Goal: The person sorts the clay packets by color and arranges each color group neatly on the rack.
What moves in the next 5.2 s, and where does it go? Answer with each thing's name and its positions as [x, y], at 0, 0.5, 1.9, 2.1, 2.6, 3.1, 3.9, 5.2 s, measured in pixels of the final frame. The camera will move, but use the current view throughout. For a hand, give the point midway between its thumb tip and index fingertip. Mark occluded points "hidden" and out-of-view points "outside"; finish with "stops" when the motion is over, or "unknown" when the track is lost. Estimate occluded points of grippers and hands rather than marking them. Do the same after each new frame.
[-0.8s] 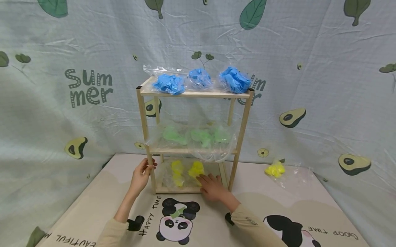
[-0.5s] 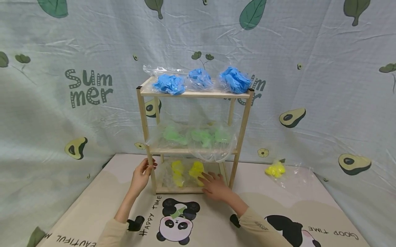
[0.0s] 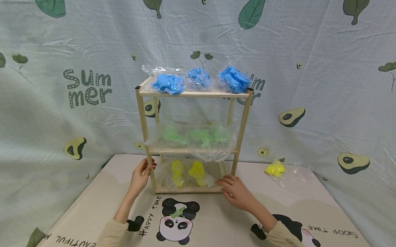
yellow clay packet in clear bag: [275, 169] [275, 169] [275, 169] [275, 169] [275, 169] [273, 175] [270, 186] [248, 192]
right hand: [215, 186] [248, 177] [269, 168] [269, 170] [269, 173] [267, 180] [265, 192] [245, 205]

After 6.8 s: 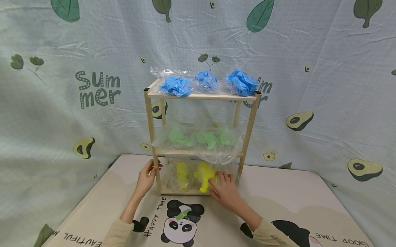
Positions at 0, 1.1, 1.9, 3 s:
yellow clay packet in clear bag: [207, 178] [212, 173] [215, 173] [217, 173]
right hand: [206, 184] [213, 169] [215, 173] [215, 184]

